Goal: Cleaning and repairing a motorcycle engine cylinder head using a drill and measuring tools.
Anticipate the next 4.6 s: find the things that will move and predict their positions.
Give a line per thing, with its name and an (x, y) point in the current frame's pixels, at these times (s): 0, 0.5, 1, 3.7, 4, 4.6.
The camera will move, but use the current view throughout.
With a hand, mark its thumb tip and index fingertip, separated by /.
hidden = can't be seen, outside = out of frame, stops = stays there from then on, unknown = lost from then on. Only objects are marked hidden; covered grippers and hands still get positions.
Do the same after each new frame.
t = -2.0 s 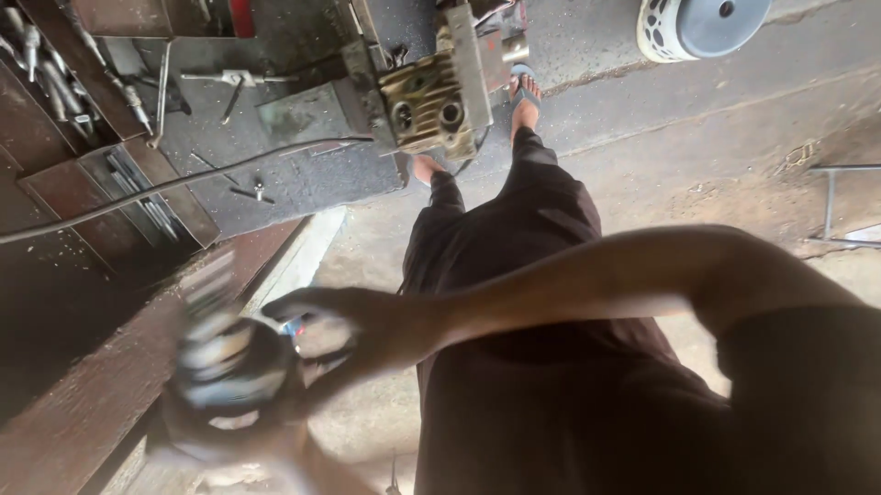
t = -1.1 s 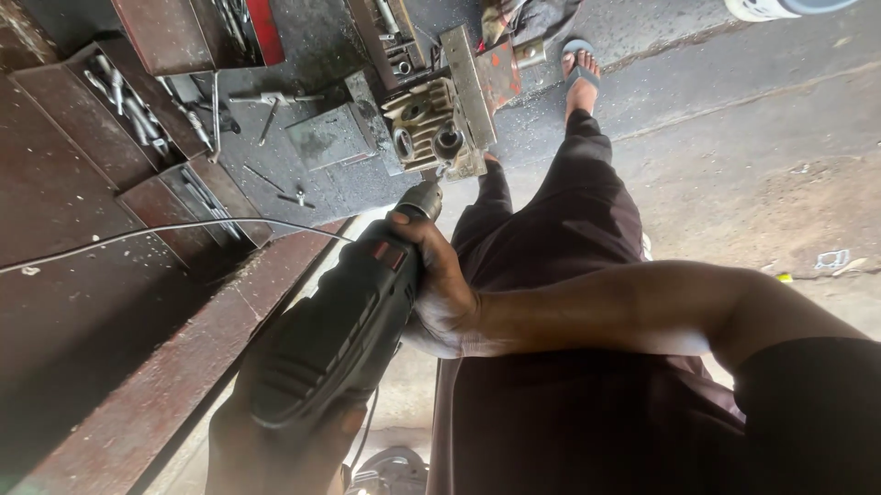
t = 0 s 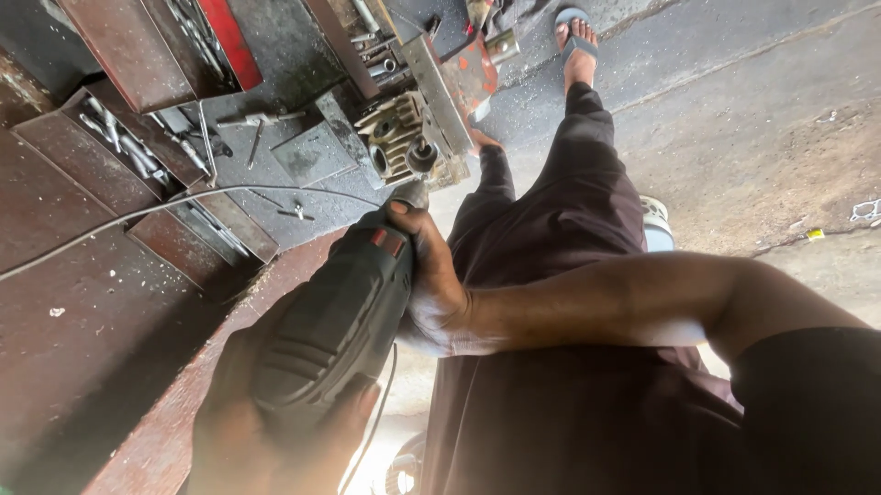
blue-grey corded electric drill: (344, 305) (344, 302) (335, 312) hidden (379, 264) (372, 270)
right hand: (397, 204)/(349, 241) (395, 198)/(349, 235) (386, 206)/(340, 246) (507, 278)/(507, 270) (512, 279)/(512, 273) (525, 261)/(523, 258)

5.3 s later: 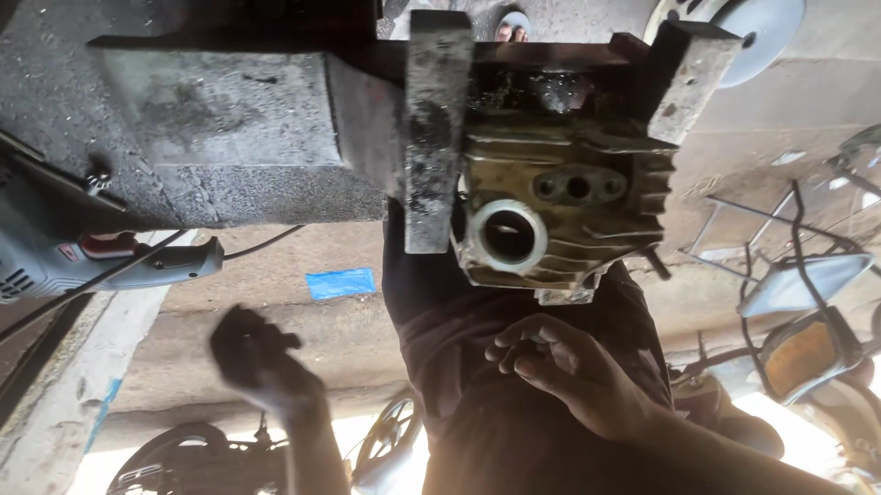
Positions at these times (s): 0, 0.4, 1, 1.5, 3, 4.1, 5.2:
metal tap wrench with tap: hidden outside outside outside (556, 471) (623, 369) (651, 341)
left hand: (240, 324)/(240, 314) (372, 309)/(368, 305) (570, 293)/(544, 289) outside outside outside outside
right hand: (521, 364)/(501, 345) (536, 369)/(512, 346) (557, 356)/(530, 337) (626, 365)/(595, 338) outside outside outside/(629, 474)

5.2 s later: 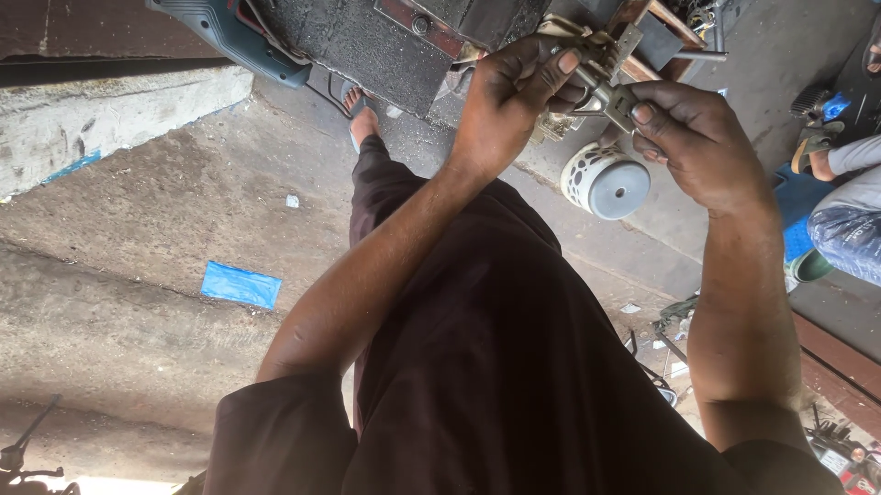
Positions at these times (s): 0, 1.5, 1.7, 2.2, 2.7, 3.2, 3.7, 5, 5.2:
metal tap wrench with tap: (618, 104) (588, 138) (591, 139) (587, 109) (609, 119) (593, 136) (592, 143) (588, 104) (588, 98)
left hand: (568, 63)/(578, 59) (573, 131)/(581, 106) (578, 170)/(580, 113) (545, 88)/(550, 73) (593, 158)/(588, 153) (559, 174)/(547, 193) (552, 176)/(530, 203) (638, 125)/(621, 103) (582, 172)/(587, 162)
right hand: (638, 115)/(617, 100) (616, 137)/(634, 103) (615, 134)/(634, 97) (608, 121)/(616, 103) (609, 135)/(629, 62) (612, 136)/(643, 101) (614, 145)/(636, 114) (556, 239)/(554, 226) (666, 184)/(667, 184)

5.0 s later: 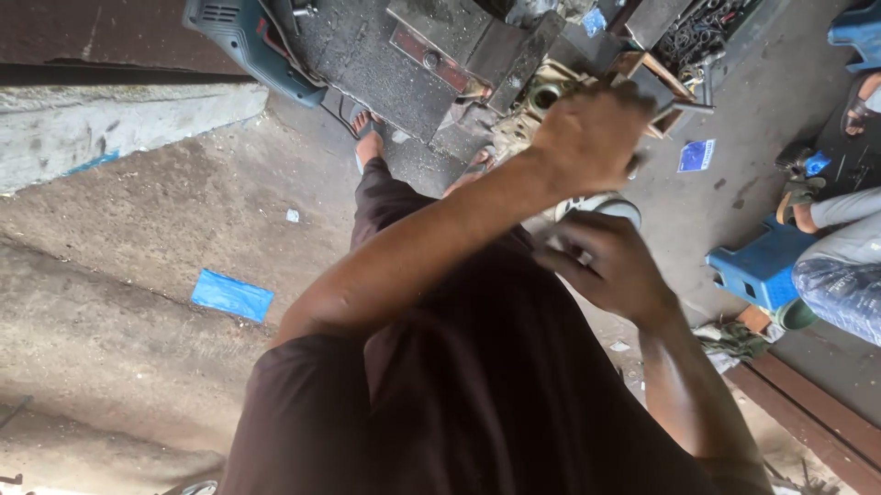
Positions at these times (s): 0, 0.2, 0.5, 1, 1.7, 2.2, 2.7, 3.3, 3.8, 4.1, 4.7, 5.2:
metal tap wrench with tap: (593, 130) (593, 125) (607, 143) hidden hidden (601, 146) hidden hidden (599, 142) (598, 144) (595, 148) (590, 145)
left hand: (638, 152)/(624, 132) (583, 192)/(588, 183) (563, 196)/(593, 186) (595, 159)/(603, 143) (623, 161)/(617, 105) (539, 220)/(529, 176) (617, 165)/(629, 167) (638, 166)/(618, 98) (535, 194)/(515, 172) (641, 160)/(617, 100) (537, 203)/(528, 186) (623, 152)/(604, 148)
right hand: (555, 250)/(554, 239) (662, 205)/(663, 206) (633, 106)/(645, 103) (569, 248)/(560, 233) (575, 238)/(563, 241) (635, 125)/(642, 124) (595, 225)/(590, 226) (559, 240)/(553, 239) (624, 128)/(636, 130) (531, 258)/(528, 248) (618, 124)/(632, 124) (546, 257)/(541, 237)

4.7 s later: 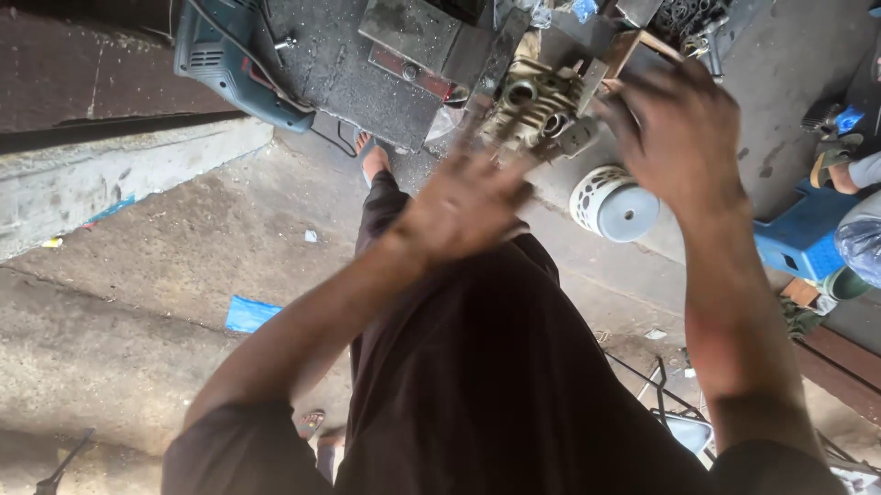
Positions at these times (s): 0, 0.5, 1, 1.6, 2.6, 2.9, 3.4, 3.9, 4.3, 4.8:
left hand: (526, 201)/(516, 184) (612, 136)/(591, 134) (592, 185)/(600, 173) (591, 204)/(581, 188) (507, 188)/(506, 170) (517, 125)/(521, 115) (611, 64)/(607, 77) (531, 208)/(516, 194) (507, 126)/(507, 122) (571, 50)/(567, 64)
right hand: (600, 109)/(616, 107) (534, 256)/(529, 236) (517, 121)/(512, 87) (591, 121)/(529, 95) (569, 152)/(603, 102) (588, 158)/(596, 150) (536, 202)/(537, 170) (580, 151)/(576, 103) (572, 158)/(598, 138) (584, 199)/(567, 183)

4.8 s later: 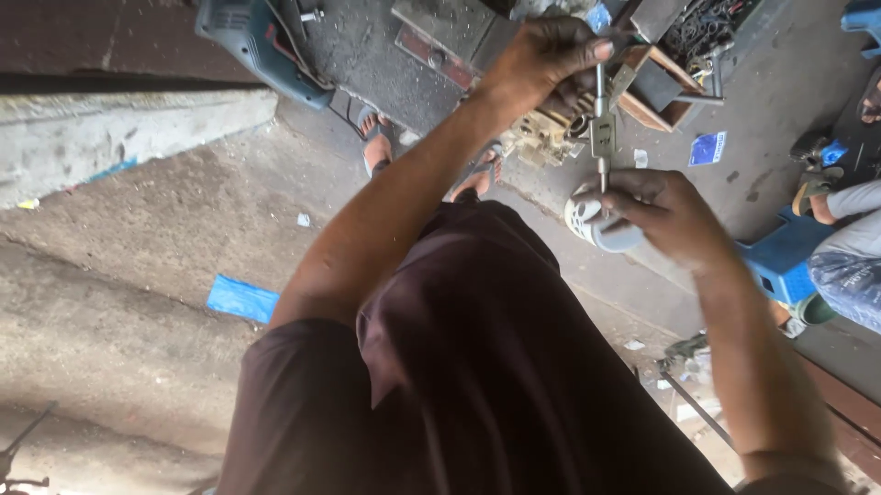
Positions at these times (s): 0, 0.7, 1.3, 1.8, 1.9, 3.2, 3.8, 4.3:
metal tap wrench with tap: (603, 135) (603, 139) (612, 138) (607, 137) (607, 138) (614, 138) (615, 146) (616, 153)
left hand: (604, 44)/(595, 60) (631, 116)/(603, 99) (529, 181)/(554, 153) (534, 164)/(540, 140) (532, 154)/(537, 134) (572, 202)/(555, 203) (613, 163)/(649, 160) (563, 104)/(606, 96)
right hand: (602, 195)/(585, 179) (600, 171)/(634, 134) (646, 116)/(660, 103) (657, 131)/(658, 127) (655, 137)/(657, 135) (666, 77)/(663, 67) (536, 177)/(530, 155) (532, 211)/(543, 205)

